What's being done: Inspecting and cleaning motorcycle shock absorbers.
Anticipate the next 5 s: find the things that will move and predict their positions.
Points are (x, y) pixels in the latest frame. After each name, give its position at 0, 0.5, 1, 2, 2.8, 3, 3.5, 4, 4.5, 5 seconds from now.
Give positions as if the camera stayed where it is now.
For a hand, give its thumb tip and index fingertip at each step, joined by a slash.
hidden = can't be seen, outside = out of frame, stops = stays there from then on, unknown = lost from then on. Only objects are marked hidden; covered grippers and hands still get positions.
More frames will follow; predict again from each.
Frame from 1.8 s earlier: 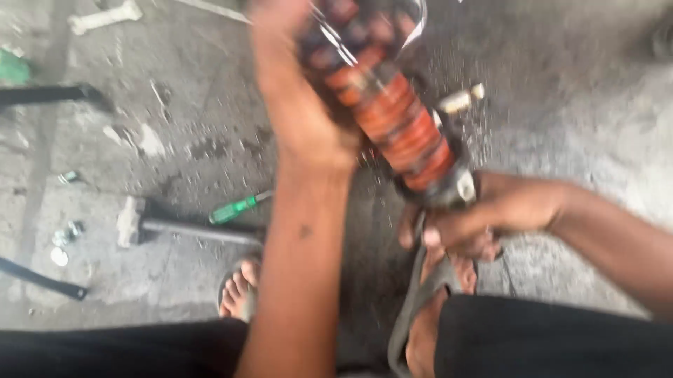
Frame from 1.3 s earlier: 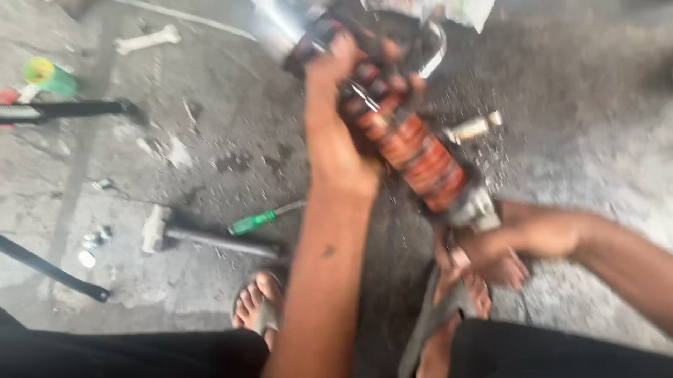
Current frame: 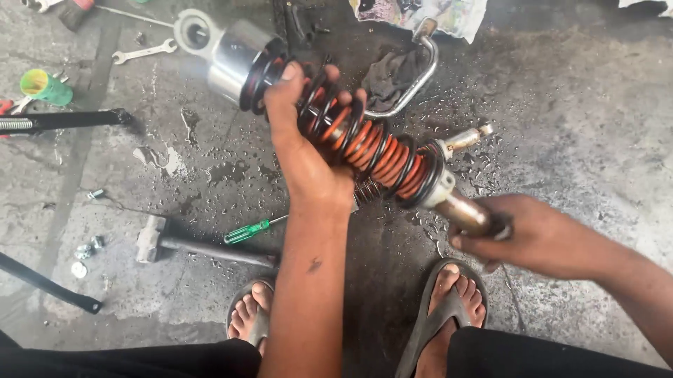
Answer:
shock absorber with black and orange springs: (336, 128) (272, 136) (277, 138) (281, 137) (292, 147) (299, 150) (304, 153) (306, 152) (308, 154) (323, 159)
small dark piece of sandpaper: (498, 226) (472, 201) (456, 195) hidden (469, 224) (471, 226) (476, 205) (430, 180) (424, 187) (430, 209)
left hand: (287, 77)/(303, 73) (258, 84)/(237, 75) (257, 84)/(240, 78) (258, 91)/(245, 94) (265, 98)/(260, 104) (270, 100)/(264, 105) (275, 104)/(276, 109) (268, 107)/(273, 111) (275, 112)/(275, 117) (276, 112)/(283, 119)
right hand: (459, 248)/(472, 240) (450, 212)/(467, 196) (444, 203)/(447, 184) (441, 229)/(435, 199) (472, 253)/(469, 229) (468, 237)/(470, 216) (479, 201)/(472, 200) (417, 199)/(444, 150) (411, 202)/(415, 187) (417, 221)/(432, 238)

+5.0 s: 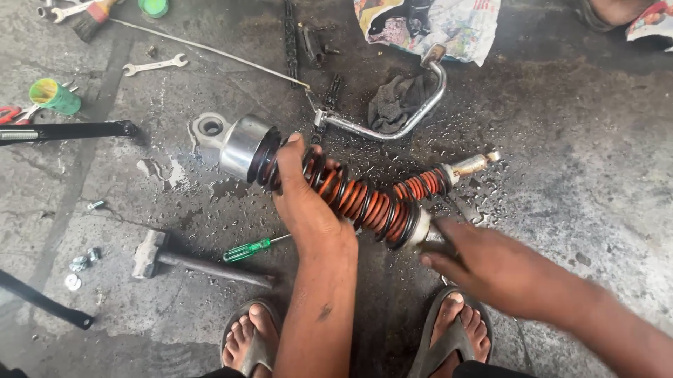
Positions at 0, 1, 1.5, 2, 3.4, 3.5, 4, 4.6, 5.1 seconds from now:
shock absorber with black and orange springs: (334, 186) (379, 191) (387, 187) (382, 200) (383, 200) (404, 184) (391, 187) (345, 177) (359, 178)
small dark piece of sandpaper: (437, 240) hidden hidden hidden hidden hidden hidden (468, 245) (495, 265)
left hand: (294, 140)/(299, 146) (364, 135)/(374, 125) (376, 135)/(347, 136) (367, 146)/(386, 136) (375, 144)/(380, 136) (399, 132)/(392, 139) (383, 131)/(369, 126) (321, 124)/(317, 133) (314, 126)/(331, 123)
right hand: (424, 252)/(438, 269) (424, 308)/(417, 303) (431, 249)/(444, 234) (428, 340)/(412, 335) (442, 321)/(431, 321) (436, 301)/(424, 289) (439, 261)/(436, 238) (452, 250)/(461, 225) (462, 306)/(463, 301)

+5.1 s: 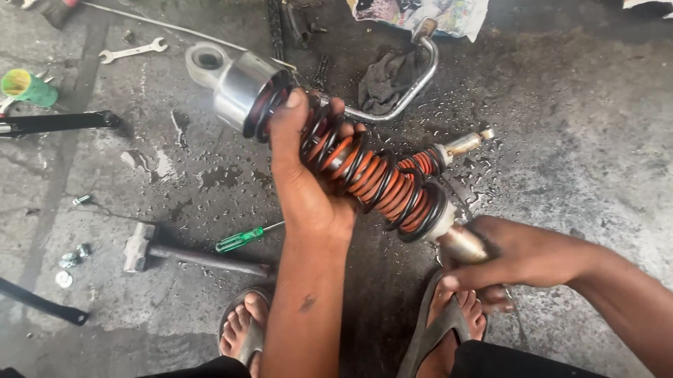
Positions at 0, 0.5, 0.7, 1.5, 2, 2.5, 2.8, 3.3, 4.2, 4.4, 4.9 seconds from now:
shock absorber with black and orange springs: (342, 160) (334, 154) (334, 150) (321, 154) (327, 160) (334, 166) (336, 166) (337, 162) (329, 165) stops
small dark piece of sandpaper: (484, 244) (496, 256) (507, 228) (478, 257) (495, 237) (456, 236) (455, 237) (476, 220) (434, 224) (443, 218) (433, 225)
left hand: (289, 102)/(308, 100) (278, 105)/(314, 88) (280, 97)/(302, 87) (273, 99)/(288, 94) (281, 102)/(297, 101) (290, 111)/(301, 111) (294, 113)/(305, 112) (288, 111)/(301, 111) (292, 118)/(301, 116) (289, 118)/(303, 115) (296, 118)/(302, 118)
right hand: (451, 286)/(452, 281) (454, 281)/(456, 273) (499, 196)/(484, 207) (476, 237)/(456, 223) (497, 222)/(505, 207) (481, 232)/(461, 210) (464, 231)/(455, 225) (487, 213)/(481, 188) (435, 229)/(442, 201) (453, 217)/(454, 226) (422, 243)/(440, 217)

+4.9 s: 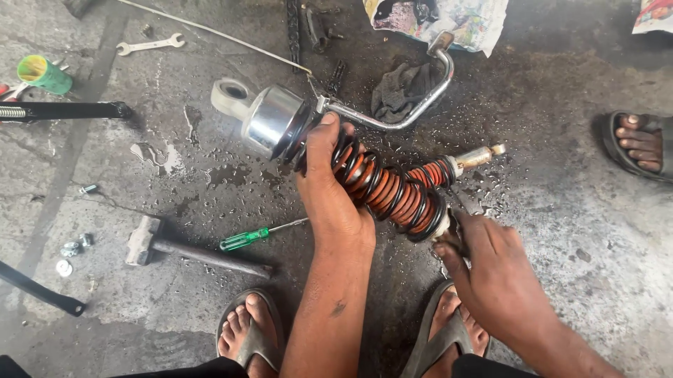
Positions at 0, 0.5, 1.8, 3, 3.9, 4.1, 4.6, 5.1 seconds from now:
shock absorber with black and orange springs: (355, 170) (363, 179) (372, 172) (398, 184) (483, 143) (666, 15) outside outside
small dark piece of sandpaper: (452, 237) (453, 252) (471, 246) hidden hidden outside outside outside
left hand: (328, 124)/(332, 123) (345, 128)/(342, 131) (350, 120)/(352, 123) (402, 133)/(377, 127) (534, 66)/(508, 50) outside unknown
right hand: (441, 255)/(460, 229) (433, 271)/(455, 252) (457, 259)/(462, 283) (435, 262)/(444, 232) (496, 265)/(520, 232) (621, 187)/(643, 197) outside outside

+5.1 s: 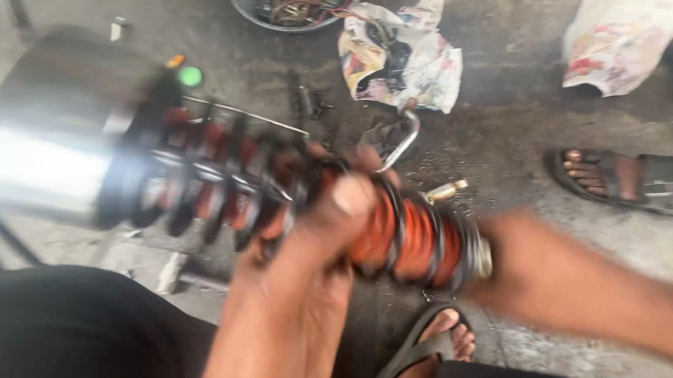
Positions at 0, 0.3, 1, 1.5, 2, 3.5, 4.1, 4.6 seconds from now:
shock absorber with black and orange springs: (294, 205) (319, 94) (371, 180) (368, 196) (372, 186) (357, 188) stops
small dark piece of sandpaper: (518, 127) (499, 97) (495, 134) (493, 153) (498, 172) (475, 179) (486, 180) (477, 184)
left hand: (353, 188)/(357, 158) (322, 90)/(351, 87) (379, 212)/(390, 178) (376, 213)/(383, 159) (363, 209)/(390, 162) (355, 209)/(378, 170) (356, 205)/(379, 169) (351, 210)/(380, 173)
right hand: (464, 303)/(475, 275) (454, 122)/(481, 84) (492, 136)/(480, 107) (475, 171)/(474, 150) (492, 202)/(494, 188) (463, 211)/(456, 165) (461, 216)/(461, 194) (463, 218)/(463, 196)

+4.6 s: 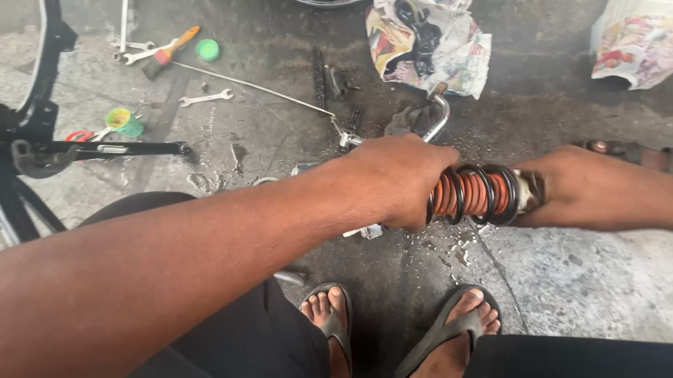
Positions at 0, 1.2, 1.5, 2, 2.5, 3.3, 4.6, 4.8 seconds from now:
shock absorber with black and orange springs: (405, 194) (412, 194) (414, 192) (419, 213) (421, 212) (409, 198) (471, 182) (468, 186)
small dark piece of sandpaper: (534, 189) (560, 188) (555, 188) (541, 195) (623, 106) (531, 157) (597, 83) (586, 90)
left hand: (414, 219)/(444, 179) (412, 230)/(439, 178) (411, 230)/(439, 179) (422, 248)/(438, 195) (428, 246)/(438, 192) (417, 230)/(419, 177) (508, 200)/(491, 205) (516, 204)/(490, 179)
right hand: (519, 225)/(514, 200) (568, 159)/(553, 176) (545, 217)/(534, 181) (528, 228)/(524, 204) (616, 97)/(597, 93) (551, 180)/(519, 141) (623, 107)/(602, 69) (638, 99)/(626, 54)

